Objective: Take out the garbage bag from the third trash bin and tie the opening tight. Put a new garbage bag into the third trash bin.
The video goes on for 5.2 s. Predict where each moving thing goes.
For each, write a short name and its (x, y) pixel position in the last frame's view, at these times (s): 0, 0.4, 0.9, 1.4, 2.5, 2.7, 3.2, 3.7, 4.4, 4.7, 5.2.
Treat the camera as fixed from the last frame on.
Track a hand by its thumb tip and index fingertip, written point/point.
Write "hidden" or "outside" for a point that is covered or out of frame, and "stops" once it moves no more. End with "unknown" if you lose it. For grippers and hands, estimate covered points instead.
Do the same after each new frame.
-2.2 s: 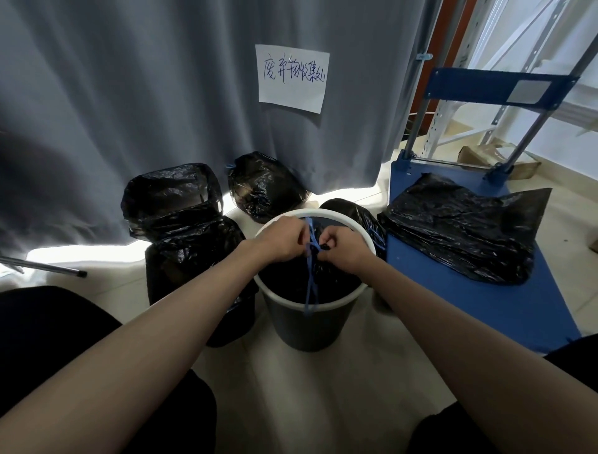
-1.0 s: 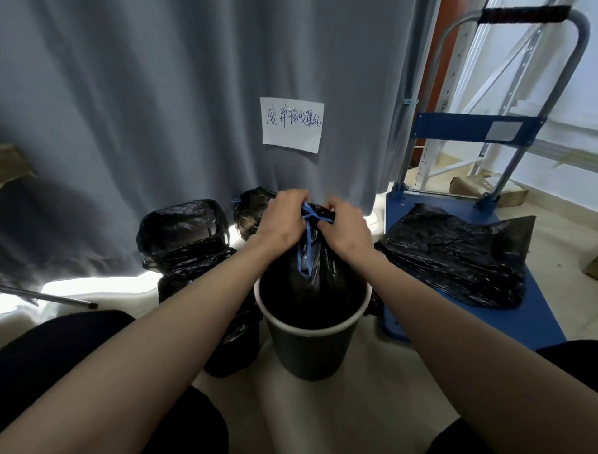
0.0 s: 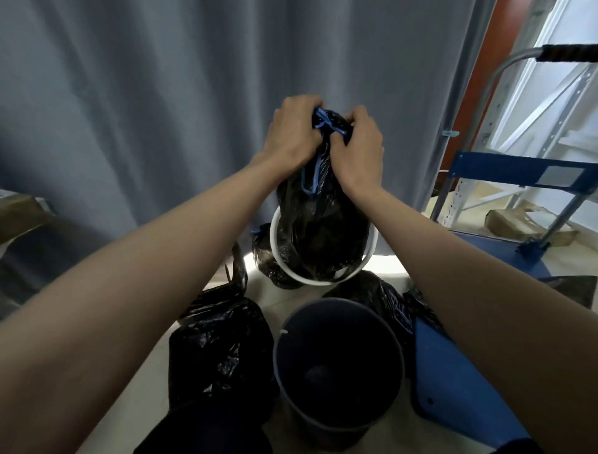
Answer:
full black garbage bag with blue drawstring: (322, 206) (326, 245) (340, 291) (346, 289) (334, 260) (337, 253) (316, 203) (322, 216) (294, 267) (311, 277) (323, 280)
white bin rim ring: (323, 240) (330, 296) (340, 346) (342, 331) (338, 327) (337, 326) (330, 340) (341, 349) (347, 354) (347, 353) (341, 350)
left hand: (309, 127)/(315, 126) (304, 157)/(311, 156) (334, 226)/(333, 221) (277, 297)/(274, 290) (279, 310)/(270, 310) (283, 314)/(271, 310) (269, 311)/(267, 306) (280, 321)/(270, 307) (292, 315)/(282, 307) (293, 314)/(283, 305) (293, 313)/(302, 290)
right hand: (339, 133)/(343, 128) (339, 152)/(341, 150) (363, 206)/(363, 207) (380, 209)/(382, 212) (346, 154)/(346, 161) (362, 139)/(368, 143) (359, 57)/(371, 62) (324, 120)/(326, 119) (324, 233)/(310, 234) (323, 250)/(311, 249) (379, 309)/(374, 297)

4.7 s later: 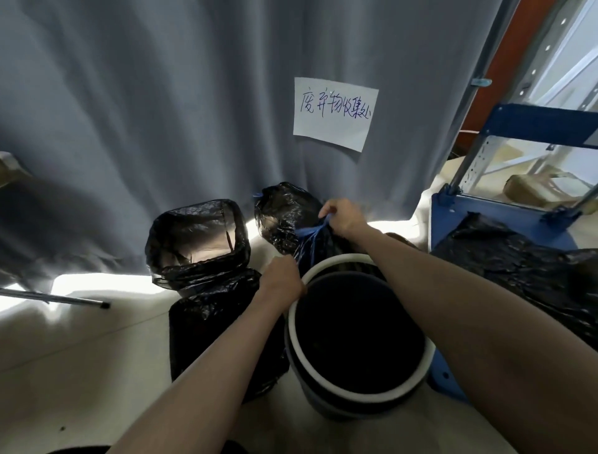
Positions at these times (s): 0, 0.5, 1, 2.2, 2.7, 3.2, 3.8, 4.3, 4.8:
full black garbage bag with blue drawstring: (320, 246) (332, 250) stops
white bin rim ring: (361, 328) (357, 328) (355, 339) (365, 342) stops
empty black garbage bag: (523, 271) (523, 271) (523, 271) (523, 271) (523, 271) (518, 283) (493, 297) (476, 261) (422, 211)
left hand: (304, 287)/(292, 277) (304, 288)/(313, 262) (308, 288)/(316, 270) (321, 403)/(329, 299) (455, 344)/(444, 288) (486, 309)/(485, 286) (471, 271)/(472, 269) (517, 176)/(525, 172) (430, 204)/(419, 184)
right hand: (337, 218)/(323, 216) (401, 284)/(394, 271) (411, 304)/(401, 288) (431, 404)/(413, 318) (472, 341)/(482, 294) (559, 342)/(563, 323) (554, 327)/(559, 323) (559, 303)/(583, 289) (470, 278)/(464, 277)

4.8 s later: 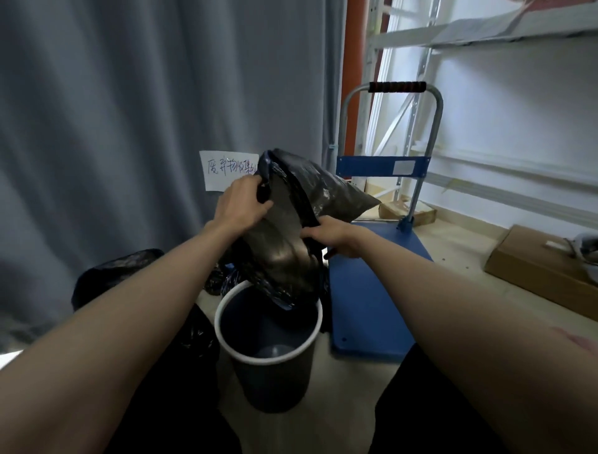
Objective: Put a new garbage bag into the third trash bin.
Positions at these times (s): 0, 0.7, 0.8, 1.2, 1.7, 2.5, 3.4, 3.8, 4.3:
empty black garbage bag: (294, 220) (255, 275) (258, 278) (267, 301) (249, 330) (269, 320) (273, 312) (271, 315) (265, 318)
left hand: (271, 200)/(264, 191) (228, 238)/(219, 229) (221, 240)/(214, 228) (248, 263)/(245, 258) (249, 350)/(248, 346) (254, 296)/(257, 280) (247, 290)/(242, 277) (243, 290)/(228, 294) (241, 320)/(242, 316)
right hand: (300, 235)/(301, 237) (274, 264)/(276, 260) (291, 252)/(300, 243) (301, 290)/(299, 272) (290, 327)/(292, 330) (296, 296)/(287, 291) (292, 299)/(298, 279) (293, 299)/(309, 284) (282, 320)/(292, 313)

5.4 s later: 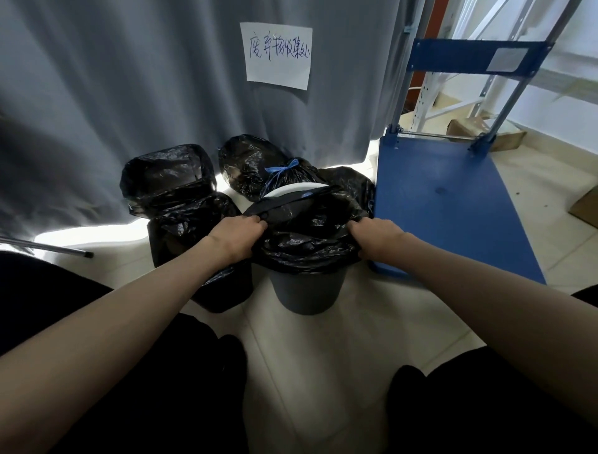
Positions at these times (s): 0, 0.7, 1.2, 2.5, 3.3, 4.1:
left hand: (250, 245)/(258, 230) (258, 208)/(257, 193) (291, 199)/(292, 179) (267, 214)/(267, 190) (311, 239)/(304, 208) (291, 207)/(296, 197)
right hand: (362, 246)/(355, 229) (352, 219)/(348, 199) (319, 207)/(319, 185) (324, 211)/(328, 183) (301, 228)/(296, 206) (332, 224)/(332, 203)

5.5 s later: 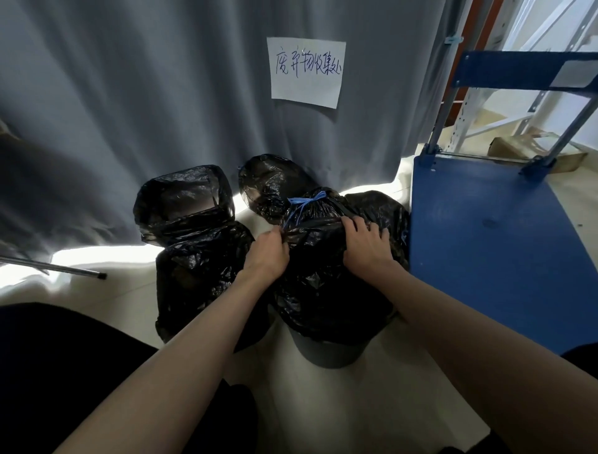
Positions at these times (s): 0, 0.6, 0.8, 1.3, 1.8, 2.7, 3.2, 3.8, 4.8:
round gray trash bin: (331, 332) (331, 332) (331, 332) (331, 332) (331, 332) (331, 332) (331, 332) (331, 332) (316, 336)
empty black garbage bag: (329, 279) (327, 279) (327, 279) (333, 278) (335, 275) (335, 277) (338, 276) (335, 283) (316, 287)
left hand: (283, 240)/(282, 234) (269, 272)/(269, 264) (270, 275)/(272, 275) (326, 310)/(308, 304) (339, 307)/(338, 267) (332, 260)/(334, 251) (326, 285)/(330, 283) (314, 306)/(290, 306) (254, 286)/(251, 256)
right hand: (345, 253)/(346, 215) (346, 280)/(346, 249) (353, 287)/(355, 261) (350, 309)/(375, 314) (351, 295)/(347, 252) (333, 294)/(345, 281) (329, 308)/(347, 292) (363, 313)/(380, 308) (366, 289)/(379, 258)

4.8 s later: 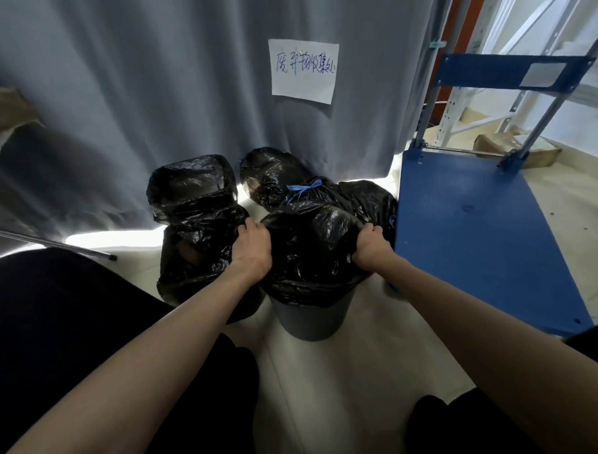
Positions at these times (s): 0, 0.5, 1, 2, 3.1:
round gray trash bin: (312, 301) (272, 293) (264, 296) (266, 293) (236, 282)
empty black garbage bag: (312, 255) (266, 247) (249, 246) (252, 244) (225, 234)
left hand: (259, 254)/(256, 228) (211, 252)/(209, 230) (268, 278)/(258, 259) (286, 269)/(281, 242) (215, 250)/(197, 236)
right hand: (355, 255)/(367, 230) (309, 247)/(313, 226) (270, 271)/(291, 227) (299, 254)/(302, 233) (253, 256)/(265, 217)

